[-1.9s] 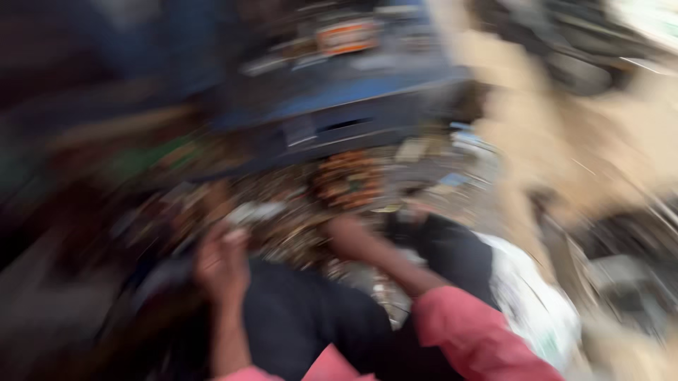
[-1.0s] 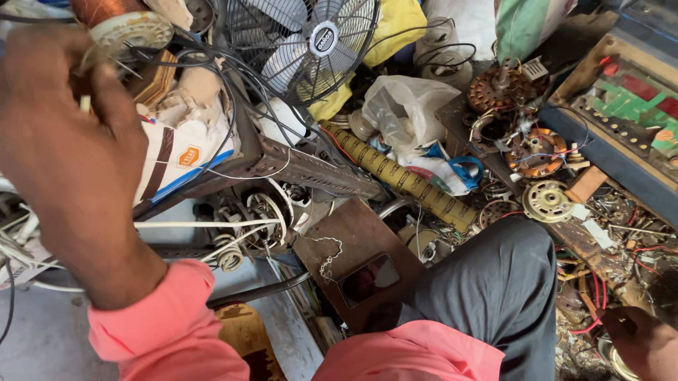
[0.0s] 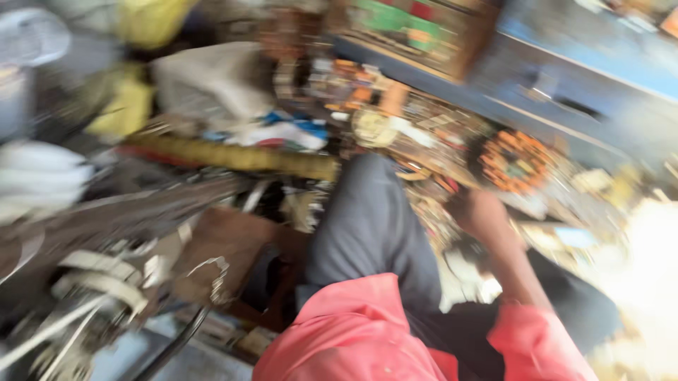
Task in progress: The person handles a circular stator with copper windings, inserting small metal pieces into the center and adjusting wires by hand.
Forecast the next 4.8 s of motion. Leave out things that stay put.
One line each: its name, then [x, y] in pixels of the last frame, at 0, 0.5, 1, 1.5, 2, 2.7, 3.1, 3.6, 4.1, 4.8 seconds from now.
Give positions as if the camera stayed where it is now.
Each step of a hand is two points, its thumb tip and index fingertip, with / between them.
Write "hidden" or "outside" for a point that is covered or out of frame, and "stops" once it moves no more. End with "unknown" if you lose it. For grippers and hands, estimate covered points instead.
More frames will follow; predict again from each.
long ribbed metal rod: hidden hidden hidden hidden [428, 95] [472, 89] [451, 74] [430, 132] [568, 207] [562, 222]
left hand: [212, 208]/[202, 189] [439, 127]/[440, 101] [417, 109]/[421, 75] [426, 105]/[434, 79] [430, 105]/[433, 90] [479, 104]/[496, 86] [472, 74]/[466, 66] [379, 104]/[384, 104] [477, 193]/[477, 198] [491, 279]/[484, 270]
right hand: [451, 210]/[446, 206] [444, 190]/[457, 188] [447, 193]/[459, 193] [441, 194]/[455, 194] [436, 196]/[450, 197] [436, 195]/[449, 194] [441, 187]/[446, 182] [512, 181]/[505, 166] outside/[670, 224] [563, 218]/[570, 219]

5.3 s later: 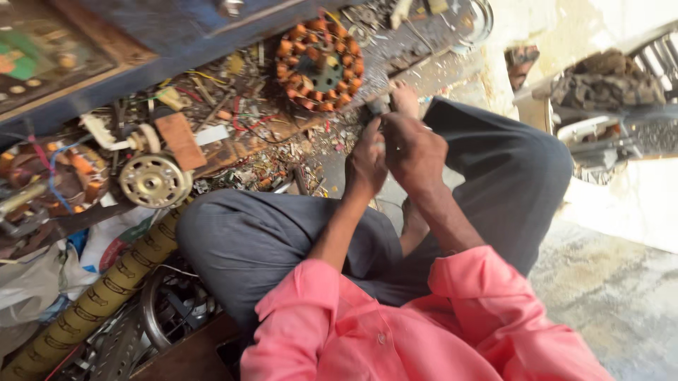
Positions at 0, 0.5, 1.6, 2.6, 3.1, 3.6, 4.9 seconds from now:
long ribbed metal rod: [406, 93] [384, 113] [391, 109] [384, 74] hidden hidden hidden
left hand: [387, 139]/[379, 121] [358, 120]/[364, 119] [373, 136]/[378, 123] [380, 65]/[383, 60] [381, 40]/[389, 39] [383, 37]/[390, 38] [188, 84]/[170, 69]
right hand: [387, 125]/[387, 114] [383, 138]/[389, 122] [392, 194]/[401, 180] [410, 199]/[414, 189] [414, 194]/[415, 178] [419, 191]/[419, 167] [345, 199]/[347, 192]

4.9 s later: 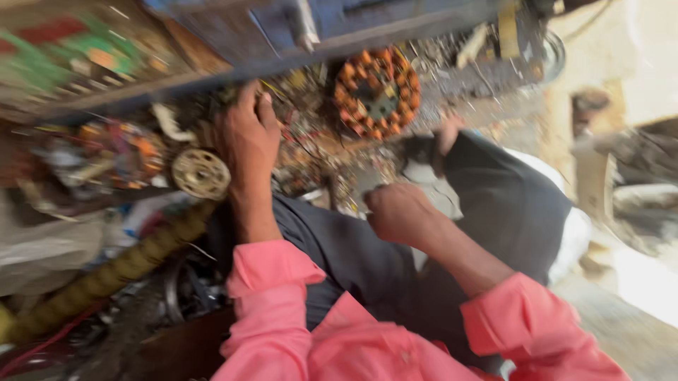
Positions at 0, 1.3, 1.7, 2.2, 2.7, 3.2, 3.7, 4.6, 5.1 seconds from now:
flat brown wooden block: [259, 145] [259, 145] [259, 145] [259, 145] [247, 131] [246, 114] [216, 35] outside outside
left hand: [271, 97]/[260, 85] [248, 106]/[242, 85] [297, 109]/[262, 65] [312, 108]/[279, 86] [266, 139]/[233, 122] [243, 119]/[209, 93] [231, 85]/[173, 62] outside [294, 3]/outside
right hand: [375, 217]/[378, 211] [374, 226]/[377, 213] [383, 221]/[369, 214] [389, 227]/[367, 219] [387, 225]/[367, 216] [392, 224]/[370, 215] [380, 211]/[379, 209] [380, 211]/[377, 209] [382, 216]/[381, 213]

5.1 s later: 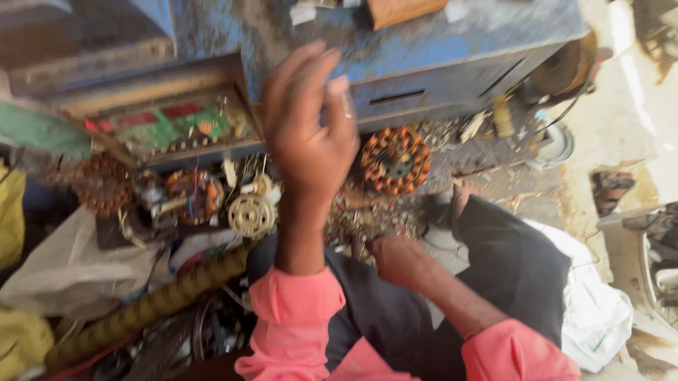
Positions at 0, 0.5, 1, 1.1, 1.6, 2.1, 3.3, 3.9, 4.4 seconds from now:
white plastic shaft with collar: [242, 177] [242, 177] [242, 177] [242, 177] [240, 175] [239, 174] [226, 170] [275, 158] [310, 170]
cream plastic gear wheel: [263, 185] [263, 185] [263, 185] [263, 185] [263, 185] [255, 168] [287, 149] stops
left hand: [337, 82]/[332, 61] [257, 158]/[252, 149] [343, 158]/[340, 139] [336, 159]/[335, 139] [259, 166]/[251, 153] [244, 177]/[239, 166] [226, 172]/[227, 167] [270, 164]/[266, 152] [262, 157]/[259, 150]
right hand: [386, 260]/[384, 257] [394, 258]/[380, 252] [395, 258]/[379, 251] [394, 257]/[374, 246] [392, 255]/[375, 246] [406, 247]/[384, 235] [408, 248]/[384, 236] [404, 247]/[380, 235] [399, 244]/[380, 232]

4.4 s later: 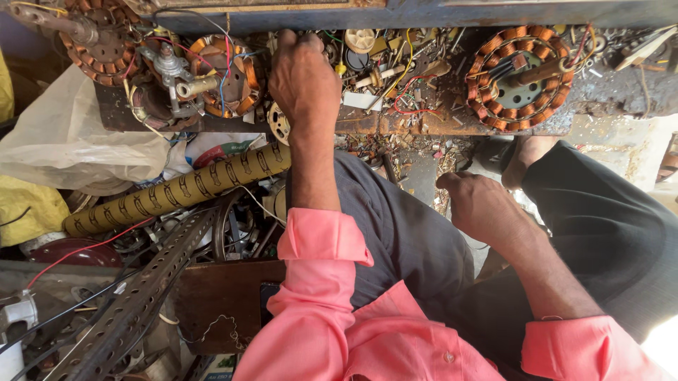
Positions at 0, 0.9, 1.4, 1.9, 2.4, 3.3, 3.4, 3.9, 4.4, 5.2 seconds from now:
round perforated metal motor: [288, 120] [288, 120] [288, 120] [288, 120] [288, 120] [288, 120] [302, 128] [306, 96] [321, 76] [322, 78]
small metal screw: hidden [453, 136] [468, 147] hidden hidden hidden hidden hidden hidden hidden
small metal sleeve: hidden [478, 150] [472, 152] [472, 151] [461, 160] [468, 161] [466, 161] [463, 160] hidden hidden
left hand: [317, 59]/[315, 49] [446, 135]/[457, 118] [460, 149]/[470, 134] [427, 120]/[428, 100] [303, 58]/[278, 33] [294, 109]/[281, 97] [307, 133]/[282, 111] [329, 121]/[295, 64] [343, 98]/[310, 36] [441, 125]/[447, 58]
right hand: [463, 200]/[440, 182] [479, 163]/[480, 131] [488, 157]/[482, 132] [473, 161]/[471, 135] [464, 170]/[460, 145] [474, 165]/[464, 149] [472, 165]/[463, 149] [470, 164]/[461, 148] [443, 184]/[438, 179] [496, 182]/[509, 148]

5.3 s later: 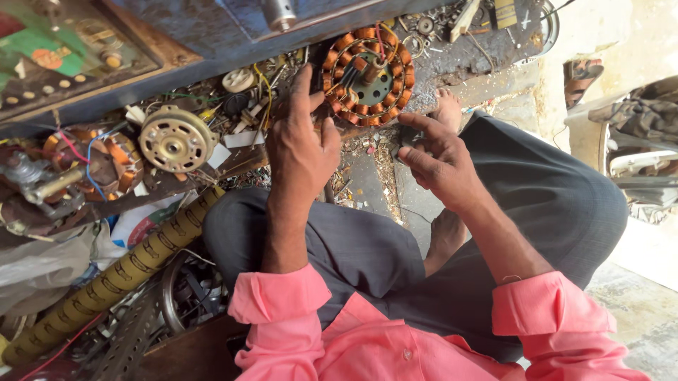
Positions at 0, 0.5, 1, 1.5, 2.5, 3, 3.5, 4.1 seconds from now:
circular stator with copper windings: [368, 77] [380, 74] [379, 73] [380, 81] [368, 88] [352, 91] stops
left hand: [327, 120]/[301, 64] [371, 93]/[362, 55] [395, 74]/[385, 56] [402, 81]/[380, 68] [327, 103]/[333, 86] [324, 103]/[328, 93] [301, 85]/[294, 41] [331, 92]/[296, 39]
right hand: [401, 154]/[399, 118] [403, 149]/[404, 121] [416, 143]/[416, 113] [411, 136]/[416, 96] [350, 197]/[348, 181] [326, 218]/[325, 198] stops

